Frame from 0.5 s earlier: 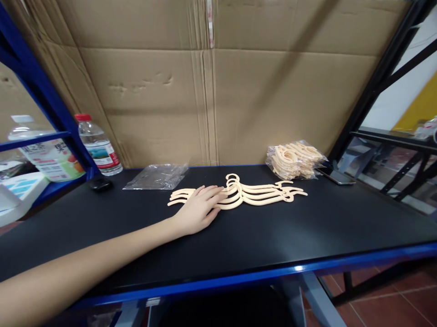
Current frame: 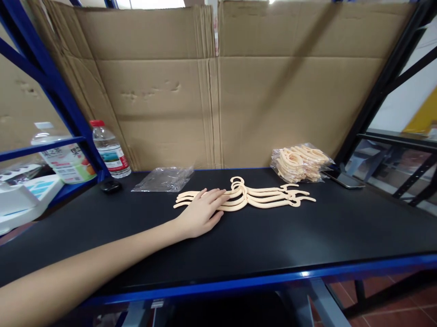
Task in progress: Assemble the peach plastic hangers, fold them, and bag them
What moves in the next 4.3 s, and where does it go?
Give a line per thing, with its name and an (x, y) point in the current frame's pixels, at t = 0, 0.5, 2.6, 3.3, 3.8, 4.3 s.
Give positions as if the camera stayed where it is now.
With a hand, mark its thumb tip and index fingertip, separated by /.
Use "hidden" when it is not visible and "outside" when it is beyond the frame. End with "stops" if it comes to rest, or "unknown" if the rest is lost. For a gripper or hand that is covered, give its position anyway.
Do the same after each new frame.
peach folding plastic hanger: (247, 201) (247, 201) (247, 201) (247, 197) (246, 198) (251, 191)
left hand: (221, 212)/(231, 200) (221, 216)/(223, 196) (214, 205)/(220, 198) (213, 202)/(214, 202) (211, 200)/(212, 203) (197, 200)/(206, 202)

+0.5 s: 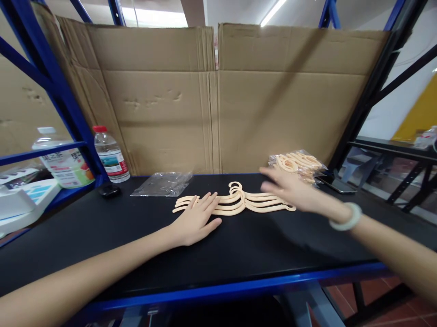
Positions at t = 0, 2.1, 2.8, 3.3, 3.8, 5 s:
peach folding plastic hanger: (244, 206) (244, 206) (245, 200) (244, 201) (249, 194) (247, 188)
left hand: (220, 220)/(222, 200) (213, 209)/(219, 202) (212, 206)/(213, 207) (210, 204)/(211, 207) (196, 204)/(205, 206) (208, 199)/(211, 194)

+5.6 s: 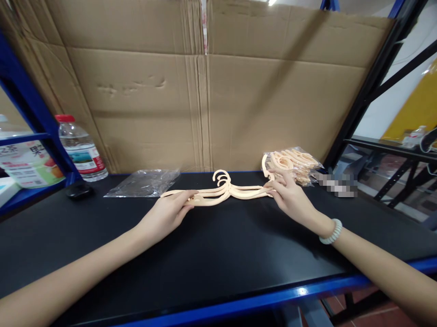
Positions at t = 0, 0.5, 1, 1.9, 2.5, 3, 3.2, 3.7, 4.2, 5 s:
peach folding plastic hanger: (229, 194) (229, 198) (229, 199) (226, 215) (223, 219) (225, 215) (224, 214) (222, 213) (220, 224) (224, 226)
left hand: (192, 203)/(197, 195) (191, 202)/(198, 197) (191, 206)/(195, 199) (196, 197)/(196, 195) (211, 197)/(210, 189) (217, 209)/(215, 197) (219, 209)/(219, 197) (216, 206)/(215, 198) (220, 212)/(218, 199) (219, 257)/(232, 217)
right hand: (271, 189)/(265, 190) (270, 189)/(264, 191) (271, 189)/(264, 192) (263, 202)/(254, 207) (224, 204)/(221, 198) (227, 206)/(226, 209) (225, 210)/(222, 212) (226, 203)/(227, 213) (221, 214)/(221, 198) (249, 191)/(247, 194)

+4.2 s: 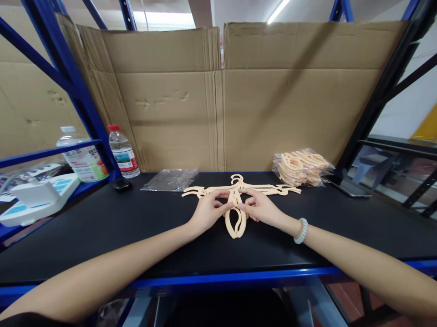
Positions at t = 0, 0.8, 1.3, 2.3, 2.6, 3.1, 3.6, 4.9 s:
peach folding plastic hanger: (240, 189) (242, 191) (241, 191) (241, 191) (241, 191) (243, 189) (241, 177) (238, 175)
left hand: (235, 204)/(233, 193) (235, 240)/(246, 209) (214, 199)/(216, 195) (212, 198)/(210, 195) (212, 196)/(209, 195) (211, 193)/(210, 194) (211, 188)/(214, 189) (215, 190)/(216, 186)
right hand: (236, 206)/(235, 193) (260, 187)/(259, 190) (273, 190)/(270, 191) (280, 192)/(274, 190) (277, 195)/(274, 194) (276, 193)/(276, 194) (274, 184)/(273, 186) (272, 183)/(267, 184)

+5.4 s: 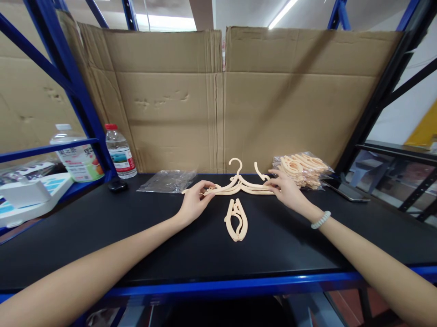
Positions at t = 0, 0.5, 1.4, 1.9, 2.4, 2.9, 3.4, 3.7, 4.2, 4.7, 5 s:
peach folding plastic hanger: (238, 177) (237, 176) (241, 216) (248, 212) (245, 218) (238, 229) (239, 227) (249, 215) (256, 219) (254, 220) (253, 221)
left hand: (215, 193)/(215, 188) (215, 192)/(214, 187) (231, 199)/(226, 191) (235, 204)/(230, 194) (235, 201)/(231, 195) (236, 202)/(232, 198) (236, 202)/(233, 197) (234, 205)/(236, 194) (238, 238)/(247, 228) (237, 236)/(245, 226) (236, 238)/(244, 225)
right hand: (270, 186)/(264, 187) (271, 185)/(263, 180) (248, 208)/(243, 206) (249, 204)/(244, 205) (249, 210)/(248, 209) (244, 214)/(237, 208) (244, 212)/(235, 205) (253, 204)/(245, 202) (253, 211)/(251, 210) (260, 235)/(245, 207) (265, 245)/(242, 207)

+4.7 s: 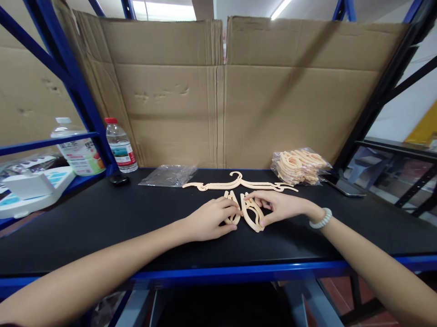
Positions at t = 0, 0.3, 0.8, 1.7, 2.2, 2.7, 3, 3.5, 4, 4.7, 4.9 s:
peach folding plastic hanger: (240, 182) (240, 182) (240, 182) (239, 181) (241, 182) (252, 162) (242, 175) (239, 179) stops
left hand: (236, 228)/(244, 218) (235, 229)/(243, 217) (235, 230)/(241, 215) (209, 201)/(214, 198) (209, 202)/(216, 198) (214, 199)/(216, 193) (211, 191)/(208, 182) (217, 201)/(215, 184) (213, 196)/(214, 195) (213, 193)/(212, 194) (214, 192)/(212, 193)
right hand: (259, 226)/(244, 201) (263, 235)/(241, 200) (260, 237)/(240, 201) (268, 190)/(262, 187) (266, 191)/(266, 193) (278, 180)/(277, 183) (275, 187)/(275, 189) (274, 190)/(274, 191) (266, 196)/(260, 194) (272, 187)/(262, 177) (267, 191)/(263, 183)

